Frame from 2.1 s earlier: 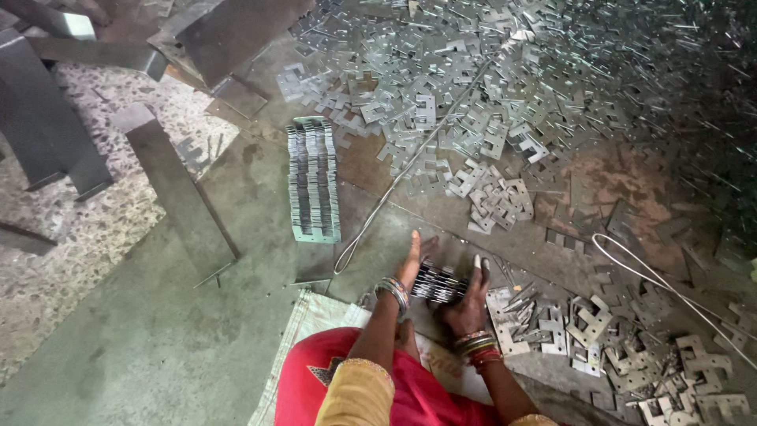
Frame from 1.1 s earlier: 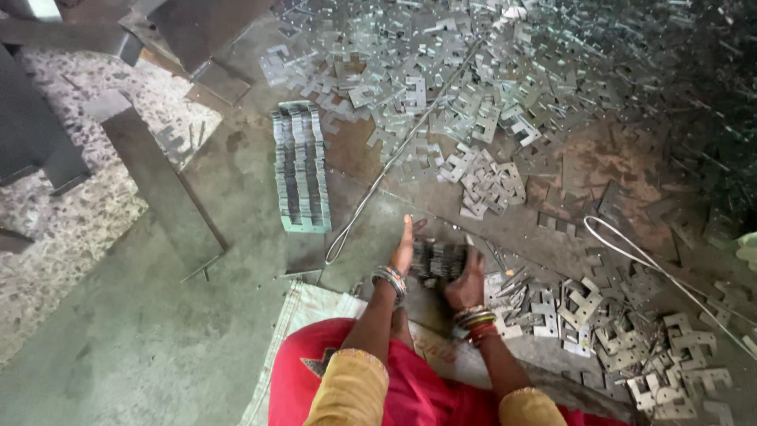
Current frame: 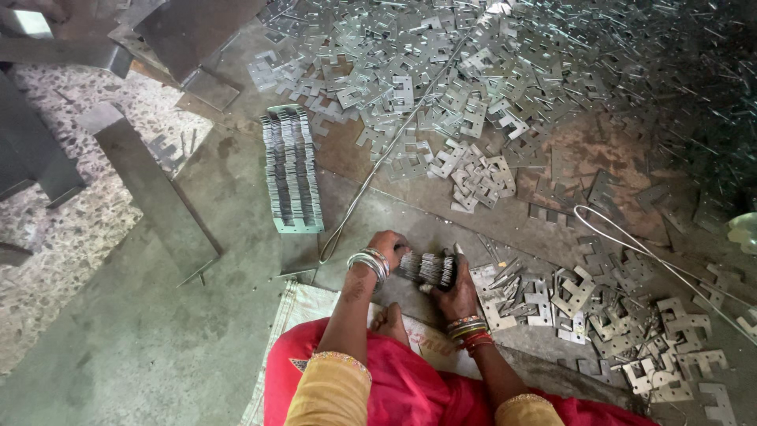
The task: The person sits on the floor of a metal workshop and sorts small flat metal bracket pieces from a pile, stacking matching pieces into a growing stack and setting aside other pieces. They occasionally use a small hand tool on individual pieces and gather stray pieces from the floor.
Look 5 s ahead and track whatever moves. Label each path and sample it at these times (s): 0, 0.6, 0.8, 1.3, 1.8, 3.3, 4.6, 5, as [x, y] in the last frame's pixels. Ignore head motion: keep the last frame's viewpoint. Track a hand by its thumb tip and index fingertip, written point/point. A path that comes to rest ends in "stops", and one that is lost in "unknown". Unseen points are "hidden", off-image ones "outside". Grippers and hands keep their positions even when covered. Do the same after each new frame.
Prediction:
short dark stack of E-shaped metal plates: [428, 269] [418, 261] [421, 260] [330, 231] [314, 253] hidden hidden hidden
loose bunch of silver E-shaped plates: hidden [395, 198] [372, 196] [277, 208] hidden [469, 283] [466, 295] [459, 298]
left hand: [407, 248]/[408, 245] [366, 190]/[368, 192] [339, 190]/[342, 190] [242, 212]/[246, 214] [283, 242]/[286, 241] [494, 257]/[495, 261] [476, 288]/[478, 283] [469, 290]/[469, 283]
right hand: [430, 287]/[458, 245] [429, 285]/[432, 245] [433, 276]/[430, 243] [343, 252]/[346, 219] [341, 242]/[341, 199] [571, 295]/[585, 292] [561, 272]/[552, 270] [521, 210]/[517, 197]

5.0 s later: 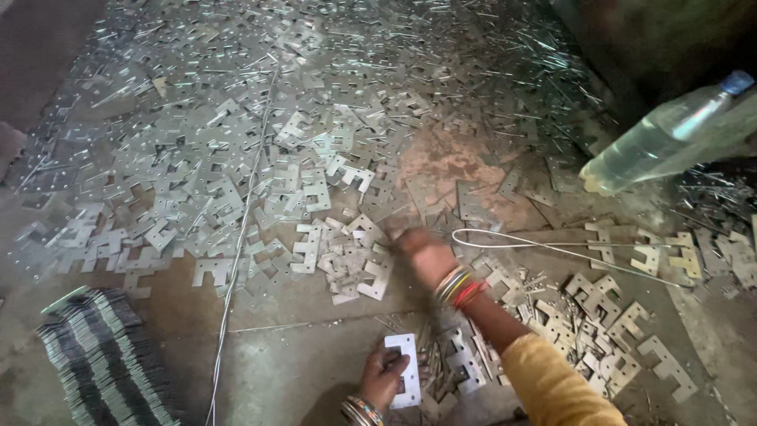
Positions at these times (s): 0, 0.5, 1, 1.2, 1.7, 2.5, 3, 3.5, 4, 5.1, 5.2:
loose bunch of silver E-shaped plates: [402, 370] [406, 371] [398, 374] [400, 374] [398, 373] [401, 368] [400, 369] [399, 371] [387, 349] [373, 341] [367, 340]
looped silver wire: [546, 246] [546, 245] [544, 257] [544, 257] [544, 257] [547, 279] [536, 281] stops
left hand: [408, 357]/[405, 347] [410, 358]/[410, 343] [404, 362]/[402, 349] [405, 362]/[402, 349] [405, 359]/[401, 344] [407, 355]/[404, 339] [406, 355]/[404, 345] [406, 358]/[401, 344] [390, 339]/[383, 331] [366, 329]/[365, 321] [371, 330]/[364, 321]
right hand: [412, 252]/[402, 240] [443, 248]/[435, 217] [413, 245]/[399, 228] [438, 244]/[431, 232] [436, 230]/[435, 210] [450, 295]/[448, 275] [411, 267]/[410, 259] [459, 222]/[477, 210] [461, 252]/[461, 242] [422, 251]/[420, 241] [421, 219]/[425, 213]

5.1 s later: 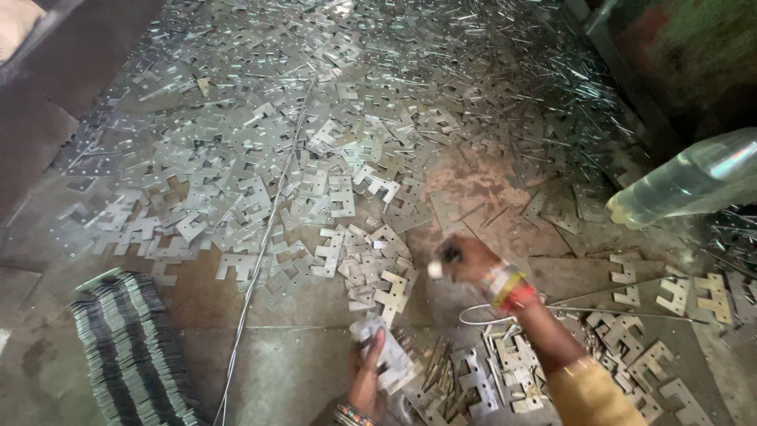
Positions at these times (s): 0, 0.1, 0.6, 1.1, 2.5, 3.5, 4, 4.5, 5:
loose bunch of silver E-shaped plates: [384, 353] [378, 351] [383, 351] [380, 347] [392, 342] [390, 352] [399, 361] [389, 357] [407, 367]
left hand: [378, 339]/[377, 331] [383, 341]/[376, 332] [387, 337]/[383, 331] [381, 339]/[376, 331] [375, 327]/[391, 317] [357, 321]/[393, 323] [377, 325]/[402, 328] [379, 327]/[393, 327] [422, 362]/[417, 344]
right hand: [441, 267]/[439, 256] [441, 234]/[446, 229] [463, 236]/[459, 226] [420, 232]/[404, 204] [460, 294]/[446, 276] [455, 302]/[441, 284] [473, 371]/[481, 350] [534, 322]/[546, 307] [521, 389]/[517, 378]

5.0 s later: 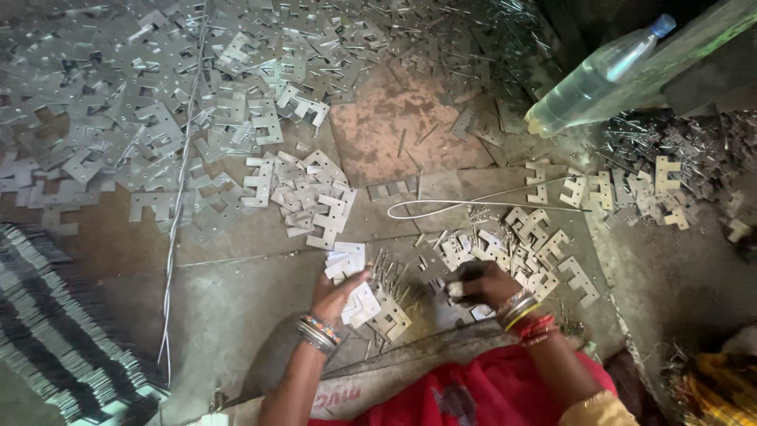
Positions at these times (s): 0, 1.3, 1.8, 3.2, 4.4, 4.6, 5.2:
loose bunch of silver E-shaped plates: [352, 284] [362, 286] [360, 279] [360, 296] [370, 289] [372, 290] [367, 284]
left hand: [366, 277]/[360, 263] [362, 270]/[359, 259] [346, 255]/[354, 251] [343, 261]/[366, 275] [369, 286]/[369, 264] stops
right hand: [453, 287]/[450, 279] [457, 263]/[445, 247] [411, 264]/[404, 253] [426, 291]/[417, 284] [463, 258]/[464, 245] [455, 265]/[456, 250] [406, 309]/[405, 303]

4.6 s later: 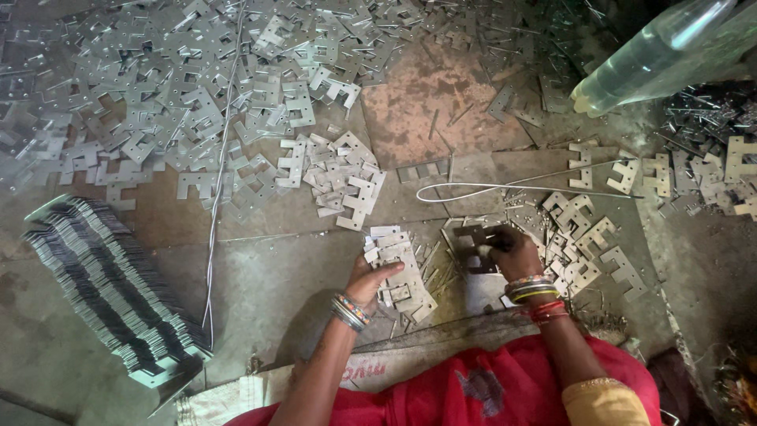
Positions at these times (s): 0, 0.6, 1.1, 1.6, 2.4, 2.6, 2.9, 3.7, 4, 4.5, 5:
loose bunch of silver E-shaped plates: [400, 272] [394, 265] [393, 268] [393, 261] [379, 243] [387, 246] [387, 241] [370, 237] [374, 236] [379, 234] [389, 263]
E-shaped metal plate: hidden hidden hidden [468, 252] [447, 238] [424, 228] hidden hidden hidden hidden hidden
left hand: [402, 268]/[393, 245] [399, 263]/[391, 240] [387, 253]/[386, 242] [366, 234]/[381, 230] [381, 233]/[374, 217] [372, 231]/[377, 219] [380, 239]/[377, 215] [332, 212]/[377, 209] [331, 190]/[371, 192] [350, 195]/[380, 203] [372, 233]/[386, 239]
right hand: [486, 251]/[487, 236] [433, 292]/[432, 286] [486, 257]/[482, 251] [499, 255]/[493, 249] [488, 256]/[485, 246] [465, 251]/[461, 239] [440, 253]/[435, 237] [494, 227]/[493, 219] outside [473, 150]/[476, 128] [520, 248]/[527, 234]

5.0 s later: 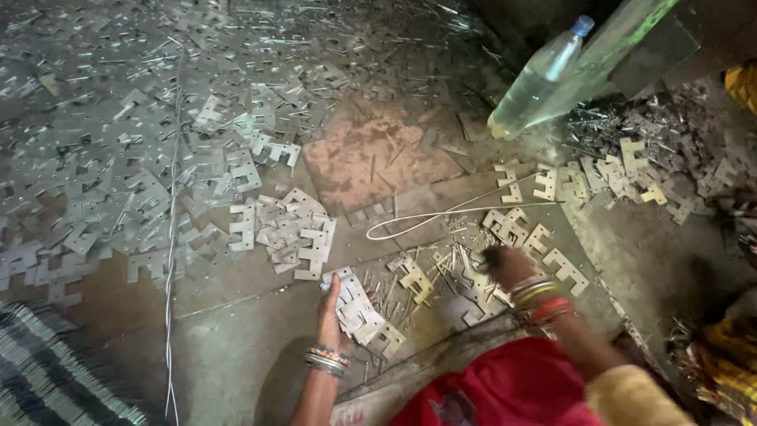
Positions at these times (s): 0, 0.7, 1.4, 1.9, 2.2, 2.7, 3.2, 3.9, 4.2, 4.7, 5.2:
loose bunch of silver E-shaped plates: [355, 306] [352, 309] [347, 313] [343, 315] [341, 317] [332, 328] [354, 328] [365, 329] [366, 324] [368, 340] [293, 407]
left hand: [333, 280]/[349, 283] [347, 289]/[349, 285] unknown
right hand: [478, 268]/[482, 254] [420, 277]/[416, 267] [106, 124]/[111, 115] [441, 176]/[437, 164] [579, 190]/[581, 179] [503, 237]/[501, 221] [406, 264]/[395, 253] [515, 241]/[505, 226] [494, 235]/[481, 231] [431, 313]/[408, 300] [358, 328]/[353, 312]

